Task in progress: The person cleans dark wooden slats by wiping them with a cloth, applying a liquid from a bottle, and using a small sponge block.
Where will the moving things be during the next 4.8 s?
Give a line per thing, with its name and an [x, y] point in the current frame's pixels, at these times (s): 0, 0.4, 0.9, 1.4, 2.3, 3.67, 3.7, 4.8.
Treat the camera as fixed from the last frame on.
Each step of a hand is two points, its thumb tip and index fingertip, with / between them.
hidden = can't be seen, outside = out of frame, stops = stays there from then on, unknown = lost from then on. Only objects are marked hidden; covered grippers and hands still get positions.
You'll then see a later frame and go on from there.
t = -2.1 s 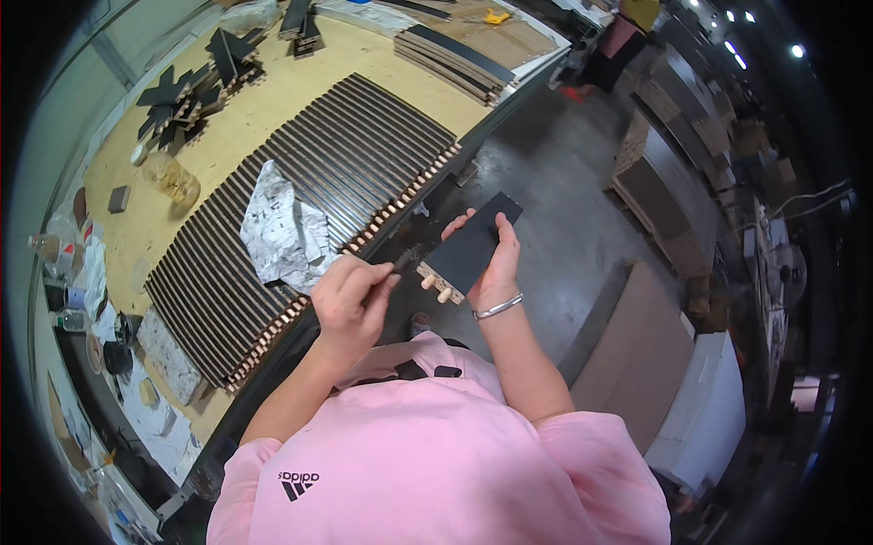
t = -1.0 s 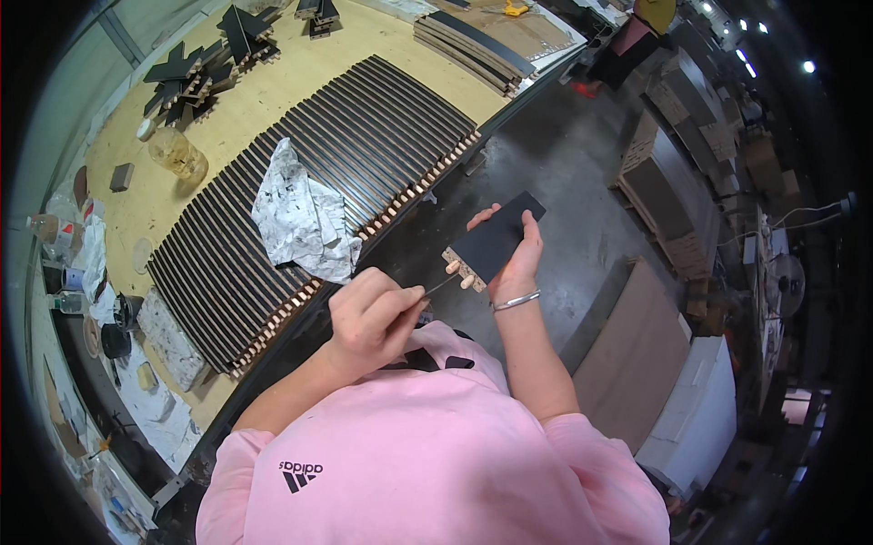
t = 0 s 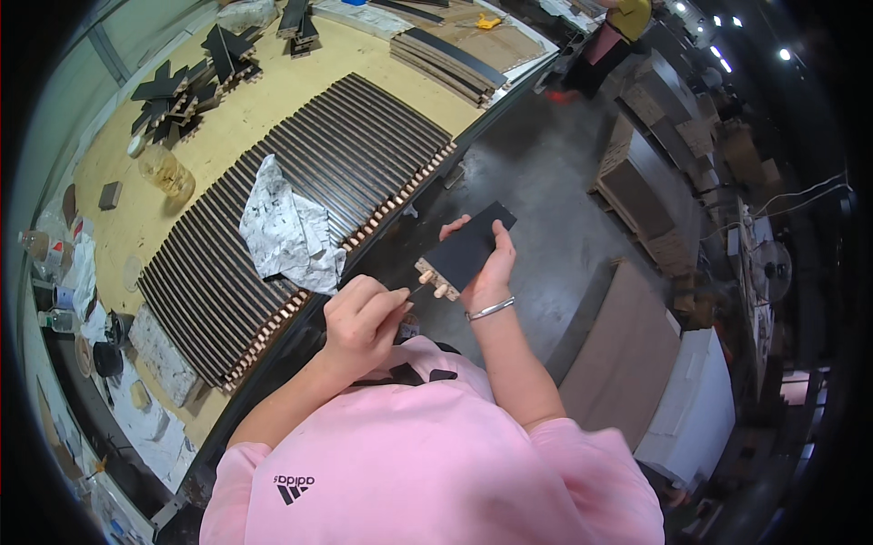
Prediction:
thin metal scraper blade: [415, 290] [416, 282] [438, 291] [432, 286] [422, 279] [409, 282] [412, 284] [404, 280]
left hand: [403, 305]/[403, 297] [402, 298]/[400, 290] [417, 303]/[419, 297] [414, 296]/[414, 289] [406, 291]/[405, 284] [381, 284]/[390, 271] stops
right hand: [495, 218]/[472, 219] [478, 220]/[460, 221] [489, 215]/[466, 216] [488, 214]/[463, 218] [486, 211]/[461, 212] [489, 211]/[464, 216] [489, 211]/[465, 216] [483, 205]/[460, 212]

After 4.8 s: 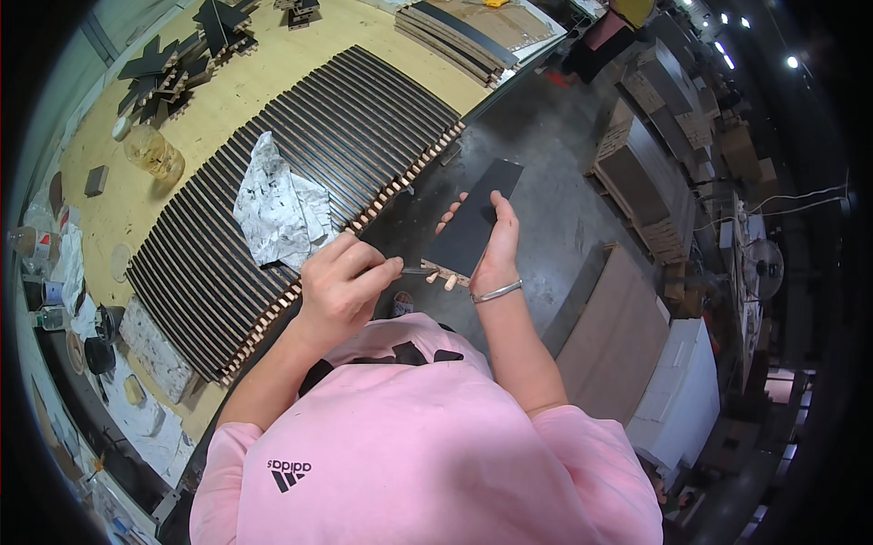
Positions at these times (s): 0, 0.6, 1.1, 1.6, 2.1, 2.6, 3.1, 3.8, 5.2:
dark wooden slat with dowels: [472, 221] [466, 216] [462, 216] [463, 218] [465, 219] [469, 219] [471, 221] [467, 191] [255, 267]
thin metal scraper blade: [415, 271] [407, 259] [400, 243] [408, 253] [412, 257] [418, 277] [384, 272] [341, 266] [147, 359]
left hand: [386, 274]/[398, 265] [381, 267]/[392, 254] [380, 260]/[384, 246] [386, 266]/[393, 253] [391, 269]/[393, 259] [401, 286]/[401, 276] [420, 293]/[424, 285] [331, 289]/[327, 280] [227, 234]/[219, 204]
right hand: [493, 191]/[470, 197] [487, 190]/[463, 194] [486, 190]/[460, 192] [488, 191]/[458, 187] [492, 192]/[461, 187] [495, 193]/[467, 190] [499, 194]/[474, 193] [455, 209]/[446, 178] [323, 305]/[317, 295]

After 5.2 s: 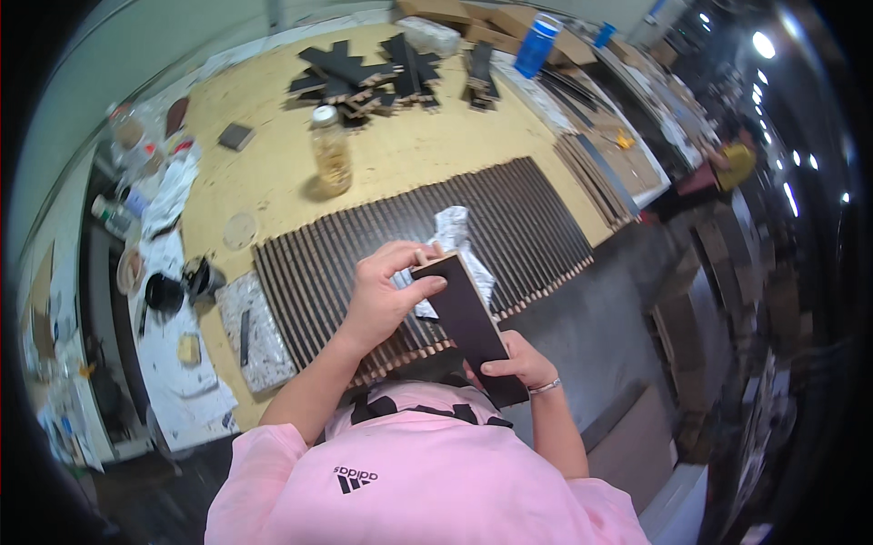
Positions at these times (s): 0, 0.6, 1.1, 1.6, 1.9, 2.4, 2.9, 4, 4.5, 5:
dark wooden slat with dowels: [468, 324] [529, 253] [610, 167] [614, 174] stops
dark wooden slat with dowels: [563, 204] [563, 204] [563, 204] [558, 208] [585, 198] [582, 203] [583, 198] [509, 211] [398, 258] [345, 272]
stained white cloth: [457, 255] [464, 281] [438, 288] [434, 288] [434, 291] [481, 237] [492, 263] [446, 258] stops
small yellow sponge block: [190, 350] [190, 350] [190, 350] [190, 350] [190, 350] [190, 350] [190, 350] [190, 350] [191, 347] [319, 320]
left hand: [432, 283]/[431, 255] [462, 249]/[457, 227] [451, 260]/[449, 244] [448, 259]/[447, 244] [450, 259]/[448, 244] [475, 233]/[480, 209] [484, 274]/[505, 255] [477, 290]/[478, 281] [197, 352]/[177, 341] [320, 340]/[298, 305]
right hand: [482, 369]/[469, 358] [541, 298]/[536, 275] [599, 183]/[616, 170] [540, 212]/[535, 220] [573, 201]/[566, 214] [574, 202]/[548, 209] [580, 197]/[544, 198] [513, 213]/[488, 211] [438, 251]/[408, 251] [376, 278]/[365, 254]

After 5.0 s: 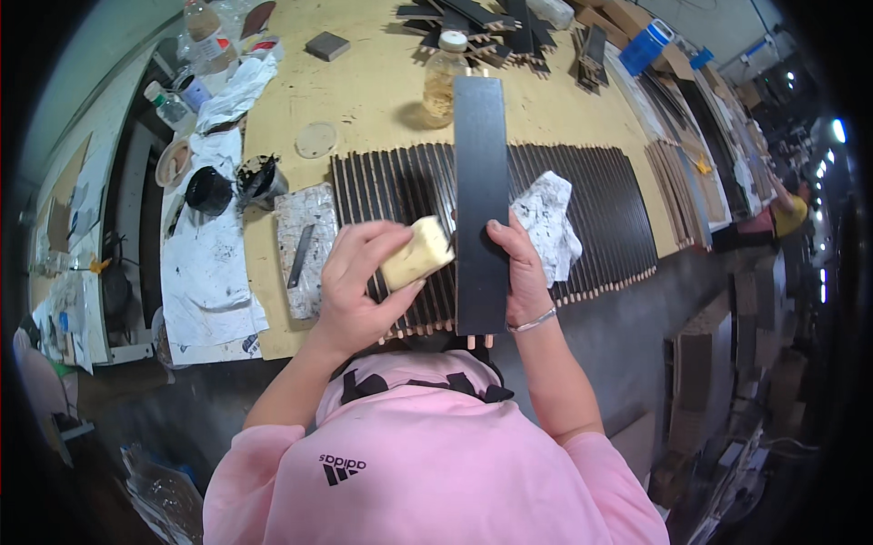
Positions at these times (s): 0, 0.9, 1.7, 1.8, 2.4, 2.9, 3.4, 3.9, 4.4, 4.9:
dark wooden slat with dowels: [482, 204] [532, 214] [514, 243] [513, 248] [504, 270] [516, 248] [551, 244] [568, 253] stops
small yellow sponge block: [416, 253] [452, 343] [481, 265] [458, 222] [435, 204] [425, 206] [481, 296] [447, 266] [494, 279] [493, 275]
left hand: [407, 276]/[401, 230] [437, 357]/[459, 327] [455, 271]/[492, 255] [441, 247]/[478, 224] [397, 206]/[430, 170] [406, 238]/[424, 191] [458, 316]/[486, 277] [432, 292]/[445, 249] [475, 303]/[501, 270] [476, 299]/[501, 273]
right hand: [491, 223]/[476, 194] [534, 226]/[524, 199] [533, 255]/[513, 230] [532, 264]/[509, 239] [524, 299]/[500, 272] [534, 281]/[510, 256] [574, 239]/[544, 222] [576, 257]/[564, 222] [560, 250]/[561, 227] [580, 248]/[579, 229]

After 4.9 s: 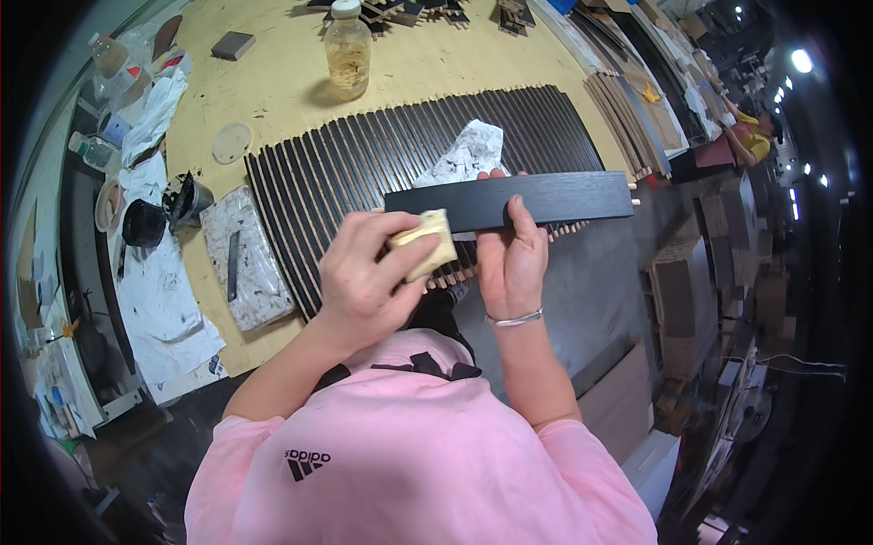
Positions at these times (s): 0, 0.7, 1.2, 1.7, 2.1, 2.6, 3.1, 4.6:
dark wooden slat with dowels: [507, 200] [505, 197] [477, 182] [491, 214] [545, 247] [587, 211] [599, 190] [569, 148]
stained white cloth: [465, 155] [465, 155] [465, 155] [465, 155] [486, 183] [581, 259] [574, 264] [550, 283]
small yellow sponge block: [423, 244] [357, 249] [207, 265] [174, 301] stops
left hand: [408, 273]/[426, 241] [356, 273]/[358, 243] [216, 285]/[195, 266] [264, 253]/[252, 226] [477, 221]/[482, 171] [523, 280]/[569, 270] [520, 283]/[554, 269] [553, 285]/[552, 253]
right hand: [518, 196]/[514, 176] [518, 190]/[517, 168] [492, 171]/[483, 151] [511, 182]/[489, 168] [590, 221]/[550, 205] [622, 204]/[586, 184] [636, 181]/[597, 166] [575, 263]/[565, 197]

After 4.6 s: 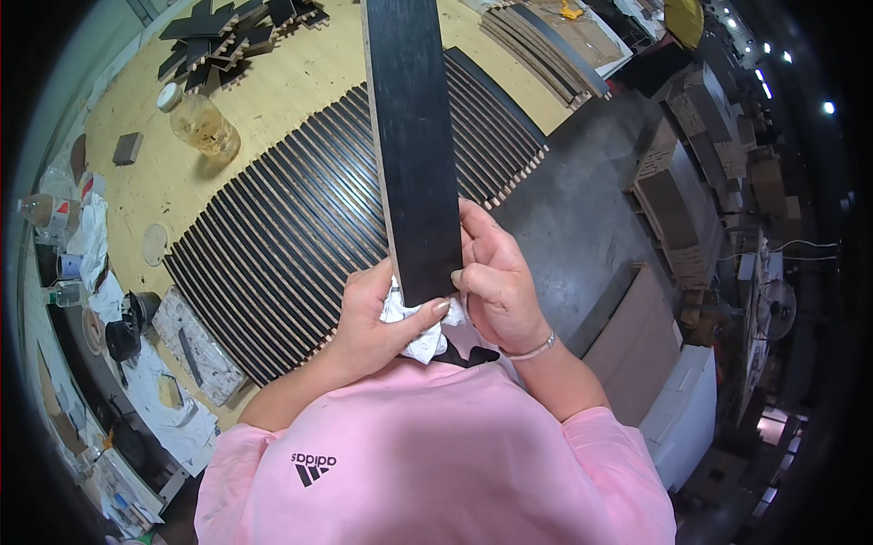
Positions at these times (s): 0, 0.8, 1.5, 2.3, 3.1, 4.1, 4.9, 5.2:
dark wooden slat with dowels: [415, 136] [419, 137] [449, 149] [458, 160] [476, 172] [457, 153] [409, 235] [428, 229]
stained white cloth: [420, 322] [423, 319] [432, 327] [439, 336] [443, 343] [431, 327] [304, 128] [295, 174]
left hand: [445, 306]/[438, 266] [445, 305]/[440, 265] [455, 317]/[451, 278] [463, 326]/[458, 293] [464, 341]/[460, 303] [455, 323]/[449, 295] [304, 140]/[294, 110] [347, 190]/[348, 165]
right hand: [458, 279]/[427, 200] [456, 277]/[427, 202] [450, 255]/[435, 205] [463, 272]/[445, 219] [495, 240]/[474, 212] [438, 239]/[443, 211] [444, 307]/[468, 276] [460, 302]/[478, 267]

